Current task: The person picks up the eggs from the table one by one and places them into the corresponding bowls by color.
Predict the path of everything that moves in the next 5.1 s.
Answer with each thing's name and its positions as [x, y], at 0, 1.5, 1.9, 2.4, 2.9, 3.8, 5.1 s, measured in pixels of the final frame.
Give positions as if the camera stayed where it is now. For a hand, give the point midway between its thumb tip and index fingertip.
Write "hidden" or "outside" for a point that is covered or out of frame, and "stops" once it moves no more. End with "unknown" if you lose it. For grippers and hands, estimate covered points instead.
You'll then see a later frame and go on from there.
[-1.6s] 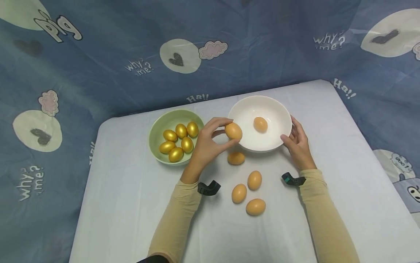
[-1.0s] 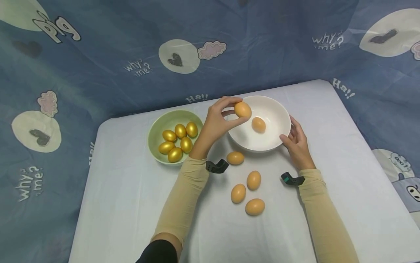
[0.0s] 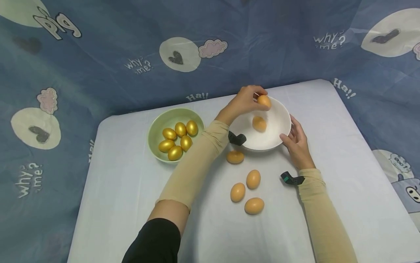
brown egg: [264, 102] [261, 124] [258, 123] stops
left hand: [261, 102] [261, 118] [261, 117] [256, 120] [238, 147] [234, 194] [234, 192]

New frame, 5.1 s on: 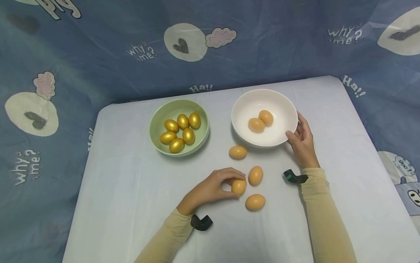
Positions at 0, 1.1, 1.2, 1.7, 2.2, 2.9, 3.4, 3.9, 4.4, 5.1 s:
brown egg: [238, 187] [241, 156] [242, 152] [247, 135] [258, 112] [273, 93] [273, 102] [275, 107] [270, 120] [271, 120]
left hand: [236, 188] [237, 158] [238, 154] [244, 137] [254, 113] [270, 95] [271, 103] [272, 109] [269, 109] [265, 110]

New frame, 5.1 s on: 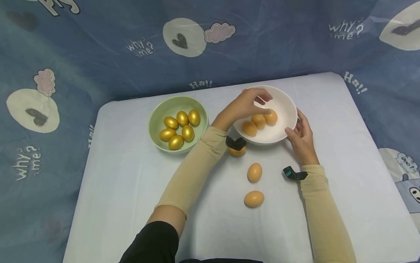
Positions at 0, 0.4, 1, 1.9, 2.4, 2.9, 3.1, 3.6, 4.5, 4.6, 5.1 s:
brown egg: [237, 150] [237, 150] [237, 150] [238, 150] [236, 149] [228, 141] [226, 139] [229, 131] [256, 102] [259, 100] [272, 92]
left hand: [264, 107] [252, 120] [233, 145] [235, 151] [232, 149] [225, 142] [223, 140] [226, 131] [252, 102] [255, 101] [269, 92]

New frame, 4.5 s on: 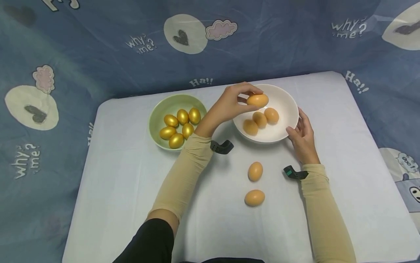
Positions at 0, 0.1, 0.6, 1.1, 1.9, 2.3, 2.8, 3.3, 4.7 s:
brown egg: [258, 101] [261, 99] [274, 90] [275, 103] [272, 111] [269, 111] stops
left hand: [253, 101] [256, 99] [271, 91] [272, 103] [269, 110] [269, 104] [260, 118] [256, 146] [255, 176]

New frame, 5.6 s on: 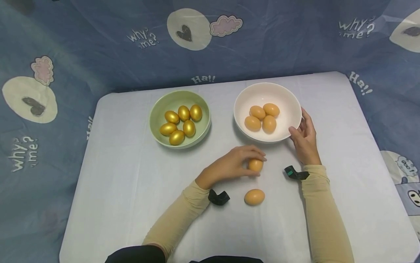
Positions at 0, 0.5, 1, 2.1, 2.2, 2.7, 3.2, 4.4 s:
brown egg: [255, 165] [256, 154] [258, 143] [276, 101] [277, 101] [283, 105] hidden [277, 119]
left hand: [255, 168] [257, 157] [258, 146] [277, 104] [277, 103] [281, 109] [280, 117] [275, 142]

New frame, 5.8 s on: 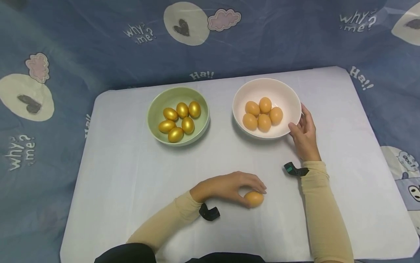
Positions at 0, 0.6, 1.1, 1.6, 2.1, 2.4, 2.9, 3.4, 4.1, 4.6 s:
brown egg: [253, 199] [256, 202] [256, 199] [255, 186] [257, 161] [261, 145] [269, 121] [277, 105] [286, 103] [285, 104]
left hand: [252, 199] [253, 205] [253, 201] [251, 188] [253, 164] [258, 148] [265, 123] [275, 106] [281, 104] [280, 106]

